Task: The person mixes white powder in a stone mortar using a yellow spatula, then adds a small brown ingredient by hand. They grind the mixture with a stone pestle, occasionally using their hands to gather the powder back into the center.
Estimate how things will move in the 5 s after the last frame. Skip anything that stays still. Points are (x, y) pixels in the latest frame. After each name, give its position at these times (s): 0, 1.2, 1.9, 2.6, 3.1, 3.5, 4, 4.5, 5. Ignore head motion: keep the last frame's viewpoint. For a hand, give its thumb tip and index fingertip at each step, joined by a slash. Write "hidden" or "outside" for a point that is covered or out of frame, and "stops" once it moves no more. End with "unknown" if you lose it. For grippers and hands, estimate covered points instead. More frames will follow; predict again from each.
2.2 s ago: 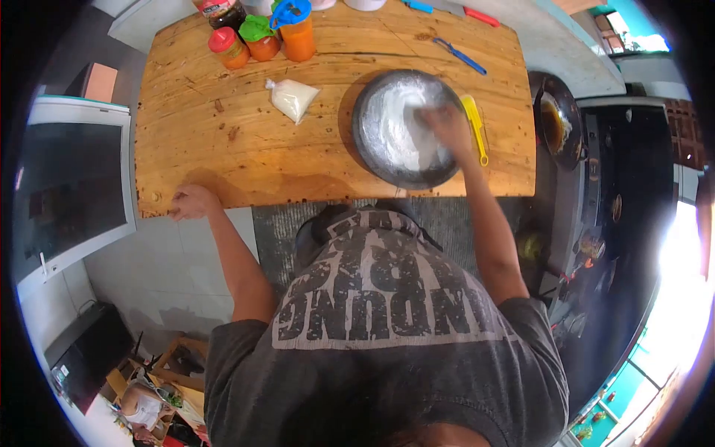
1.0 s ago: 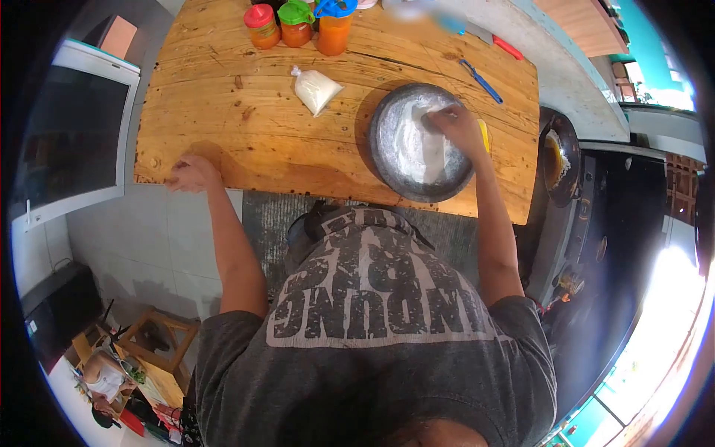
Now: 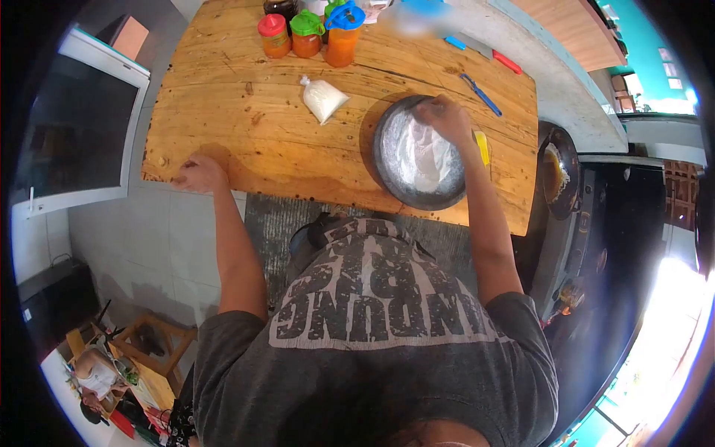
gray stone pestle: (425, 112) (418, 136) (408, 152) (427, 133) (423, 136) (421, 141) (418, 157) (421, 146) (425, 131)
left hand: (191, 156)/(189, 166) (99, 211)/(97, 220) (192, 156)/(175, 174) stops
right hand: (418, 110)/(432, 106) (410, 132)/(426, 126) (400, 160)/(412, 144) (421, 128)/(435, 120) (416, 133)/(427, 128) (415, 137)/(430, 134) (406, 160)/(422, 155) (410, 148)/(426, 142) (421, 126)/(437, 123)

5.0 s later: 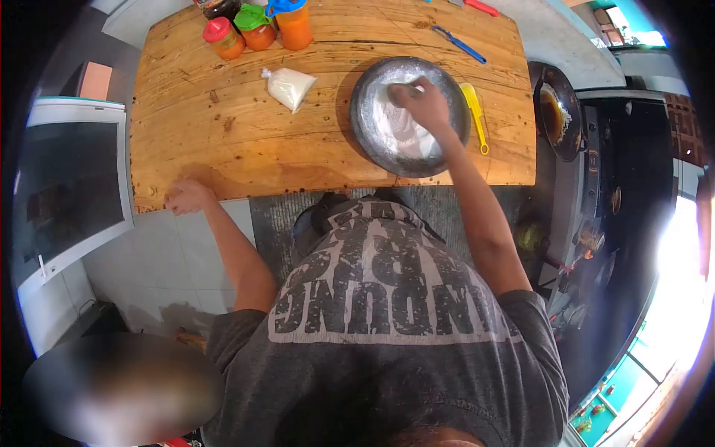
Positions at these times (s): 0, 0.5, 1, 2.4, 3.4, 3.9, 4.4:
gray stone pestle: (402, 94) (397, 113) (397, 120) (408, 97) (414, 120) (408, 104) (415, 100)
right hand: (395, 90)/(413, 83) (387, 110)/(403, 98) (386, 123)/(401, 108) (399, 94)/(419, 88) (402, 123)/(418, 111) (398, 107)/(417, 96) (410, 96)/(427, 91)

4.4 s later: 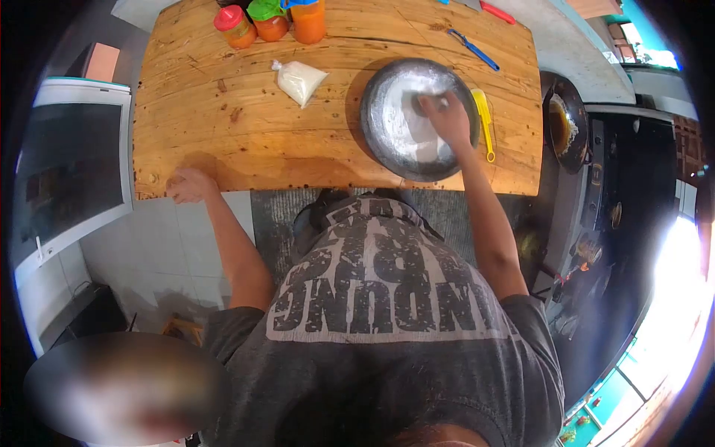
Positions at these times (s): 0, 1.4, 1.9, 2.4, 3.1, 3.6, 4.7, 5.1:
gray stone pestle: (427, 104) (438, 121) (443, 119) (434, 115) (428, 153) (429, 102) (409, 127) (409, 123)
right hand: (421, 99)/(439, 95) (439, 112)/(444, 119) (452, 110)/(451, 117) (439, 107)/(440, 115) (424, 164)/(432, 140) (426, 99)/(435, 92) (399, 130)/(414, 118) (399, 126)/(415, 117)

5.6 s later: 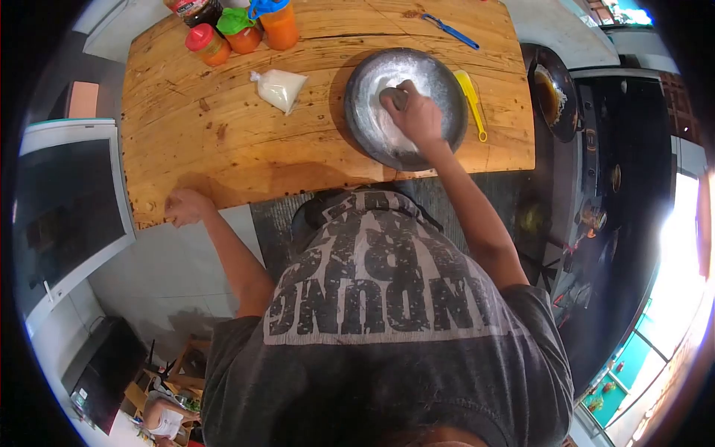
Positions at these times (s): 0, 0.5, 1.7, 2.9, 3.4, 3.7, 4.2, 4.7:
gray stone pestle: (394, 99) (402, 113) (393, 123) (404, 136) (398, 111) (400, 129) (398, 103) (413, 99)
right hand: (384, 99)/(402, 91) (395, 113)/(409, 104) (383, 124)/(397, 111) (393, 132)/(408, 124) (389, 114)/(407, 105) (390, 134)/(405, 120) (388, 103)/(405, 95) (411, 95)/(419, 90)

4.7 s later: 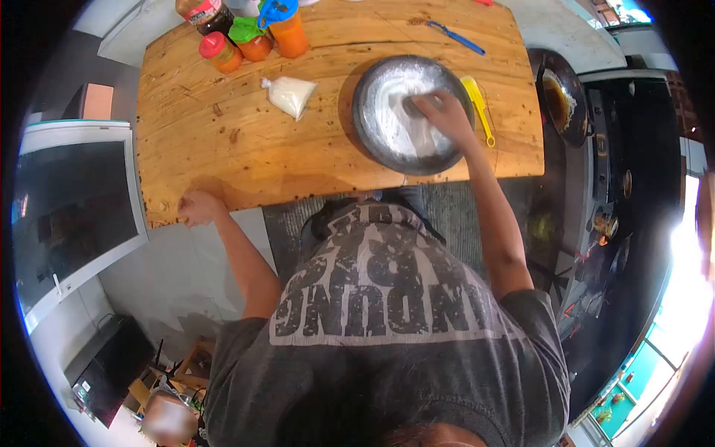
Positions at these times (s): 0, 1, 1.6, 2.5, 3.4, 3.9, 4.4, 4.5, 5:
gray stone pestle: (419, 105) (412, 139) (418, 82) (418, 85) (421, 85) (410, 95) (397, 90) (403, 104) (390, 109)
left hand: (186, 194)/(183, 203) (185, 192)/(184, 204) (184, 190)/(177, 204) (393, 206)/(387, 205) (384, 212)/(386, 203) (305, 211)/(307, 202) (156, 226)/(158, 237) (161, 212)/(159, 229) (160, 208)/(163, 225)
right hand: (417, 101)/(425, 95) (406, 150)/(415, 126) (409, 81)/(421, 71) (411, 82)/(422, 72) (417, 80)/(428, 73) (403, 91)/(414, 83) (388, 91)/(399, 83) (394, 102)/(403, 94) (384, 111)/(389, 95)

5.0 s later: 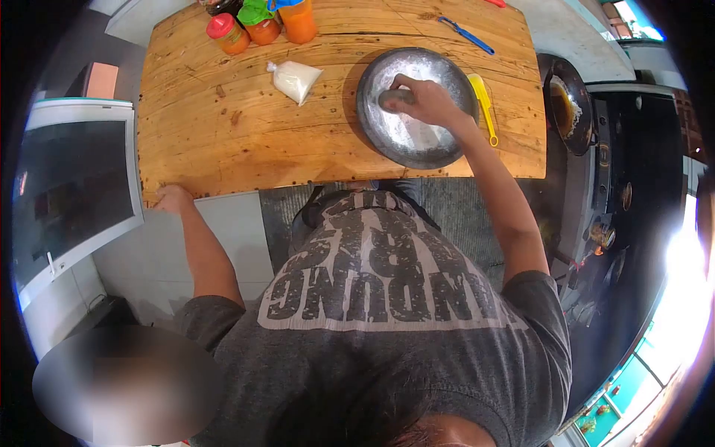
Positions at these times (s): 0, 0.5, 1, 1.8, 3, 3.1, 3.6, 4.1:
gray stone pestle: (395, 99) (389, 104) (387, 102) (391, 93) (397, 89) (401, 78) (407, 101) (395, 105)
right hand: (389, 101)/(396, 86) (380, 110)/(391, 95) (378, 103)/(390, 90) (381, 92)/(393, 84) (387, 94)/(400, 85) (392, 74)/(406, 72) (398, 97)/(411, 94) (384, 107)/(398, 96)

